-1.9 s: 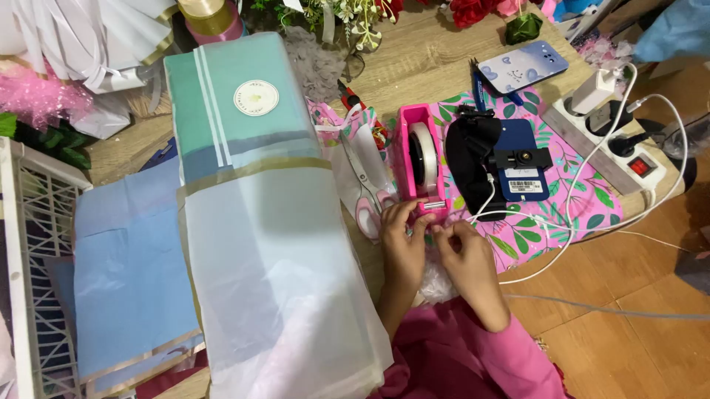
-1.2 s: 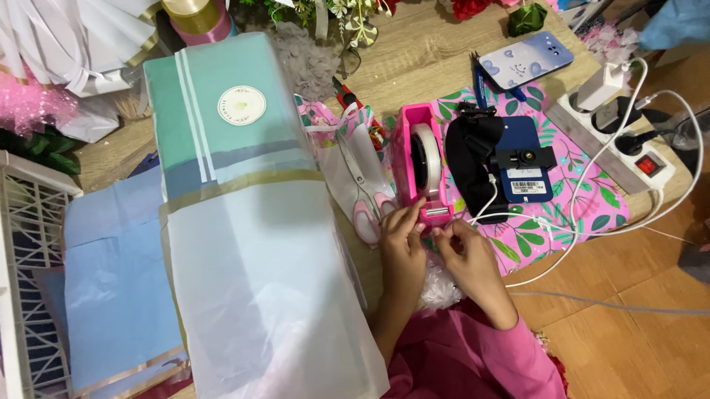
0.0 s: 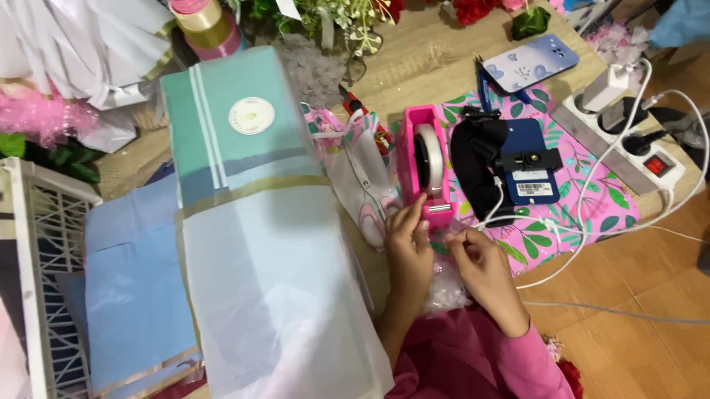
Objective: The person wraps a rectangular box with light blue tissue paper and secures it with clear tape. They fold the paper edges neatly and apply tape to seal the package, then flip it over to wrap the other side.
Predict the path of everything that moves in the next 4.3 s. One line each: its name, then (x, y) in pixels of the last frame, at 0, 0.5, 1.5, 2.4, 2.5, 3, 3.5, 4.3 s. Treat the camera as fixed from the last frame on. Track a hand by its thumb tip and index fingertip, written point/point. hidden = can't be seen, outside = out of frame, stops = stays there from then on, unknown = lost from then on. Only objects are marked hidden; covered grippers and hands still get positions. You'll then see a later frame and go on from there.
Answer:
piece of clear tape: (446, 234) (480, 311) outside (209, 283) (214, 281) (218, 282) (221, 282) (171, 305)
left hand: (423, 222)/(425, 193) (491, 358)/(472, 321) outside (186, 298)/(190, 318) (193, 294)/(198, 311) (204, 292)/(207, 305) (209, 290)/(204, 312) (178, 310)/(173, 311)
right hand: (445, 239)/(447, 249) (497, 305)/(493, 312) outside (230, 268)/(254, 277) (230, 269)/(259, 274) (232, 279)/(256, 281) (234, 278)/(275, 265) (190, 340)/(166, 310)

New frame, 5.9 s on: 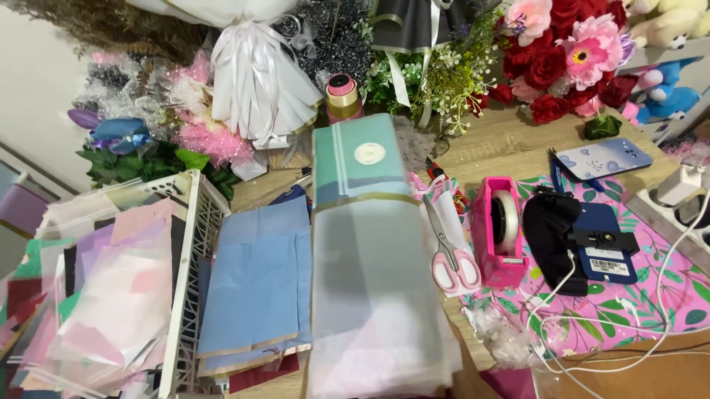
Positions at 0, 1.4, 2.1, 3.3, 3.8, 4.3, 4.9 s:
tissue-wrapped rectangular box: (375, 255) (374, 262) (380, 285) (379, 267) (421, 252) (396, 259) (393, 254)
left hand: (353, 373)/(342, 347) (450, 397)/(430, 310) (369, 388)/(325, 338) (340, 393)/(296, 333) (372, 386)/(328, 329) (356, 388)/(313, 337) (353, 381)/(308, 329)
right hand: outside/(484, 373) (435, 321)/(431, 289) (444, 322)/(434, 291) (433, 329)/(458, 274) (479, 341)/(510, 279) (449, 332)/(473, 277) (446, 327)/(462, 286)

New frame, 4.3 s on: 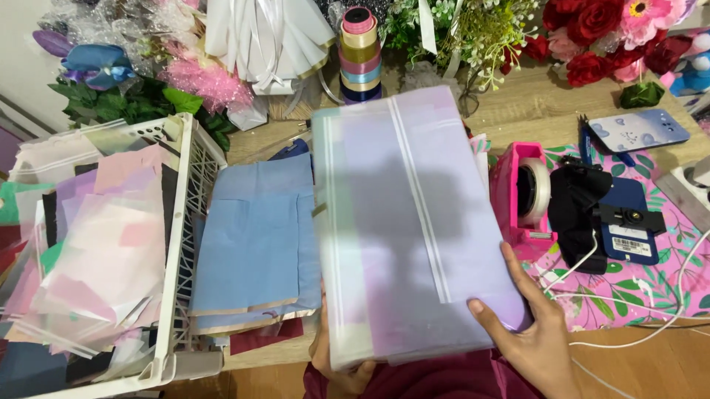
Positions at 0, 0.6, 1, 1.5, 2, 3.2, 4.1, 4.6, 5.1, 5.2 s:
light blue tissue sheet with gold edge: (248, 254) (248, 254) (248, 254) (248, 254) (248, 254) (259, 243) (395, 290) (411, 262) (415, 267) (409, 263)
left hand: (369, 357)/(321, 301) (368, 350)/(318, 293) (375, 354)/(349, 310) (377, 357)/(354, 324) (337, 349)/(354, 319) (233, 332)/(230, 315) (279, 370)/(289, 360) (410, 336)/(411, 313) (408, 324)/(399, 296) (410, 322)/(397, 267)
right hand: (473, 304)/(505, 247) (471, 299)/(495, 257) (417, 336)/(416, 310) (410, 349)/(411, 323) (410, 343)/(409, 321) (255, 298)/(255, 267) (491, 343)/(487, 330) (505, 286)/(500, 267) (438, 325)/(423, 293) (438, 330)/(423, 293)

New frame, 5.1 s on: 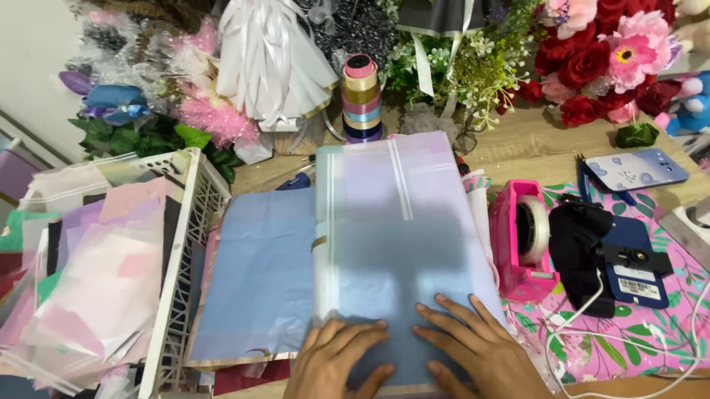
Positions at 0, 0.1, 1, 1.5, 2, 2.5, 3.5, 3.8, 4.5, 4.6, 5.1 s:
light blue tissue sheet with gold edge: (408, 305) (402, 301) (403, 302) (406, 288) stops
piece of clear tape: hidden hidden hidden hidden hidden hidden (534, 290) (531, 298) (546, 346) (540, 351) (500, 396)
left hand: (396, 367)/(388, 336) (399, 364)/(386, 305) (411, 372)/(418, 285) (522, 293)/(512, 290) (529, 286)/(509, 276) (519, 284)/(501, 282) (522, 281)/(500, 285) (513, 280)/(500, 280) (556, 334)/(549, 339) (544, 338)/(542, 346) (486, 393)/(480, 398)
right hand: (429, 369)/(414, 333) (429, 374)/(414, 334) (418, 349)/(419, 266) (544, 286)/(541, 276) (544, 266)/(539, 268) (550, 265)/(547, 283) (533, 293)/(533, 315) (535, 304)/(532, 320) (538, 358)/(546, 360) (535, 368)/(537, 360) outside

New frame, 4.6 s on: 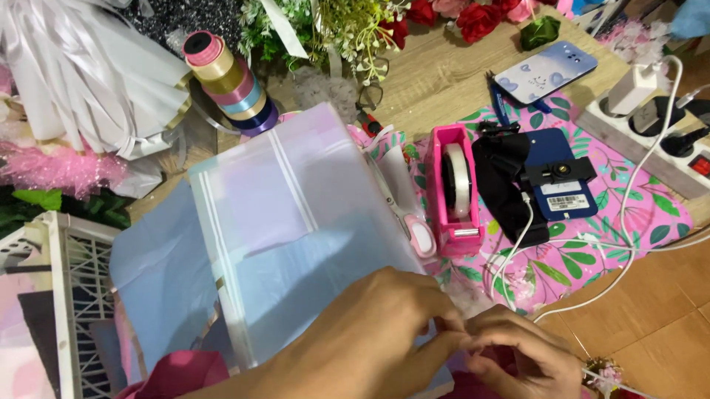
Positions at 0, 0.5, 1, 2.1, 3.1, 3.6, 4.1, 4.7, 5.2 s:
piece of clear tape: (465, 344) outside hidden outside outside hidden hidden hidden hidden
left hand: (460, 340)/(463, 345) outside outside outside/(347, 378) (349, 393)/(349, 388) (360, 397)/(361, 388) (405, 377)/(400, 373) (449, 282)/(447, 273) (443, 240)/(428, 233)
right hand: (467, 358)/(469, 346) outside outside outside outside outside (520, 382)/(505, 385) (488, 252)/(480, 235) (459, 209)/(464, 216)

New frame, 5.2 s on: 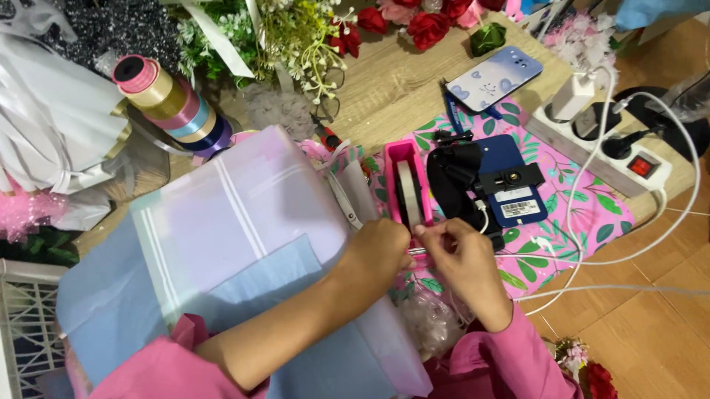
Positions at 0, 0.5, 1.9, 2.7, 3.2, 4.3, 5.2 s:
piece of clear tape: hidden hidden (425, 266) (430, 326) (373, 327) (345, 310) (341, 330)
left hand: (407, 262)/(393, 255) (422, 265)/(400, 257) (415, 269)/(394, 255) (428, 317)/(430, 318) (363, 325)/(355, 347) (326, 320)/(319, 323) (329, 337)/(330, 331)
right hand: (420, 232)/(426, 238) (425, 233)/(422, 253) (423, 273)/(428, 291) (436, 338)/(428, 339) (381, 340)/(388, 339) (356, 305)/(385, 314) (350, 339)/(352, 332)

